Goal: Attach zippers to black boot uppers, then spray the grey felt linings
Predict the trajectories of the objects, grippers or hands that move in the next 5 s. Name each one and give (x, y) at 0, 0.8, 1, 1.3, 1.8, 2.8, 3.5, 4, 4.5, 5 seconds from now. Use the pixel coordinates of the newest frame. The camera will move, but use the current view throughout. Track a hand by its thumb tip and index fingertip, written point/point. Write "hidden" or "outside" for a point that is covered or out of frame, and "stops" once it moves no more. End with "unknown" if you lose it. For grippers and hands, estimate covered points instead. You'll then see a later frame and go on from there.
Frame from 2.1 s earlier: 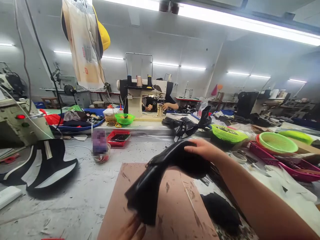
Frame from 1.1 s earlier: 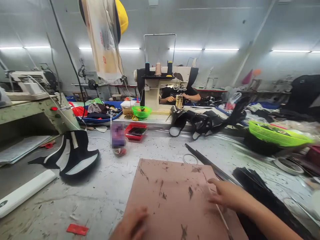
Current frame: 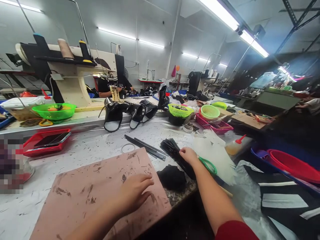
black zipper: hidden hidden (214, 144) (209, 137) (124, 222) (120, 232) outside stops
left hand: (147, 190)/(153, 185) (177, 154)/(178, 154) (179, 157)/(180, 157) (175, 149)/(175, 147) (75, 223)/(94, 218) outside outside unknown
right hand: (182, 152)/(180, 153) (187, 148)/(188, 149) (213, 143)/(214, 146) (212, 151)/(216, 146) (129, 232)/(123, 225) outside/(123, 234) outside outside outside outside

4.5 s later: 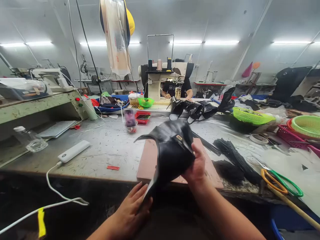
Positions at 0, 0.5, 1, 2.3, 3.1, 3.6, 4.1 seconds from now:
black boot upper: (171, 152) (183, 182) (185, 207) (179, 184) (172, 181) (172, 182) (175, 182)
left hand: (141, 213)/(148, 200) (169, 190)/(172, 175) (164, 214)/(170, 212) (161, 179)/(169, 176) (162, 173)/(164, 173) (160, 173)/(163, 175) (170, 185)/(167, 171)
right hand: (189, 141)/(177, 140) (199, 190)/(191, 175) (197, 212)/(199, 224) (173, 170)/(177, 177) (175, 170)/(178, 174) (175, 171)/(178, 175) (174, 168)/(177, 173)

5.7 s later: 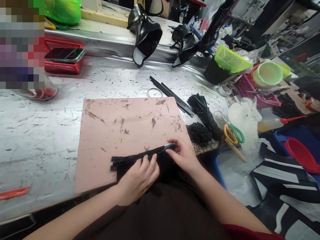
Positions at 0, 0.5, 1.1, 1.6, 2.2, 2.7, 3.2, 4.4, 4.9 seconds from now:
black boot upper: (165, 168) (166, 166) (167, 176) (132, 172) (129, 171) (128, 171) (129, 169) (158, 166) (163, 171)
black zipper: (142, 156) (143, 156) (135, 158) (138, 156) (138, 156) (136, 156) (135, 157) (130, 161) (127, 168)
yellow-handled scissors: (229, 132) (229, 132) (229, 132) (225, 126) (193, 182) (178, 170) (207, 152) (223, 133) (223, 133)
left hand: (153, 177)/(157, 164) (157, 174)/(159, 164) (167, 161)/(165, 155) (167, 158)/(170, 148) (165, 160)/(170, 152) (165, 161)/(168, 153) (166, 160)/(168, 153) (161, 148)/(159, 149) (165, 149)/(166, 149)
right hand: (168, 150)/(167, 143) (170, 150)/(168, 147) (173, 150)/(172, 145) (228, 134)/(227, 127) (187, 181)/(183, 170) (171, 170)/(170, 165) (204, 148)/(201, 145) (201, 133)/(197, 127) (172, 145)/(169, 145)

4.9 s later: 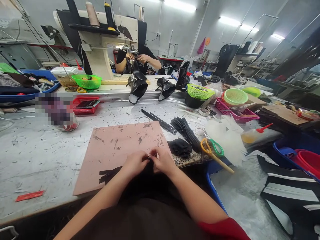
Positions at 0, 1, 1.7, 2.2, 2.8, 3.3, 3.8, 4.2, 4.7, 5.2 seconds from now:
black boot upper: (143, 179) (141, 180) (131, 208) (89, 135) (125, 159) (127, 155) (130, 155) (130, 168) (131, 169) (132, 167)
black zipper: (115, 173) (111, 176) (132, 189) (76, 72) (128, 165) hidden hidden hidden hidden hidden
left hand: (146, 160)/(148, 160) (147, 160)/(148, 161) (94, 225)/(102, 214) (18, 111)/(29, 103) (105, 184)/(109, 178) (106, 182)/(103, 180) (104, 173)/(114, 172) (107, 199)/(113, 193) (103, 202)/(111, 193) (107, 201)/(112, 193)
right hand: (151, 156)/(149, 156) (168, 154)/(169, 161) (148, 203)/(155, 211) (106, 97)/(123, 108) (145, 167)/(150, 168) (109, 177)/(111, 175) (113, 162)/(117, 169) (110, 176)/(115, 182) (112, 174)/(114, 180) (112, 173)/(115, 174)

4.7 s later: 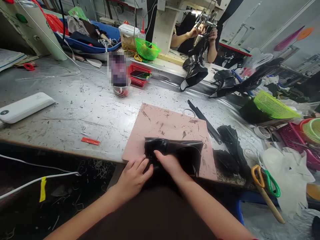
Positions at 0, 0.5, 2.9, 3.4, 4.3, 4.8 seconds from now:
black boot upper: (176, 155) (177, 153) (174, 148) (173, 146) stops
black zipper: hidden hidden (151, 157) (152, 155) (153, 154) (156, 153)
left hand: (145, 171)/(152, 167) (147, 171)/(151, 167) (167, 173)/(169, 160) (172, 174)/(178, 160) (176, 175)/(179, 159) (183, 175)/(185, 158)

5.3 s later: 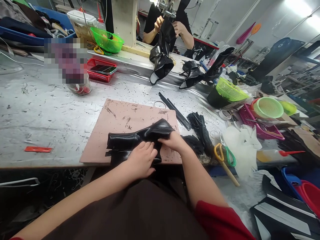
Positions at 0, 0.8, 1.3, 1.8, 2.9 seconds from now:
black zipper: (120, 153) (121, 151) (119, 150) (135, 153) (130, 154)
left hand: (154, 168)/(153, 152) (153, 165)/(153, 152) (143, 157)/(147, 153) (134, 171)/(137, 163) (126, 174)/(129, 161)
right hand: (159, 139)/(157, 132) (160, 140)/(160, 128) (172, 122)/(175, 122) unknown

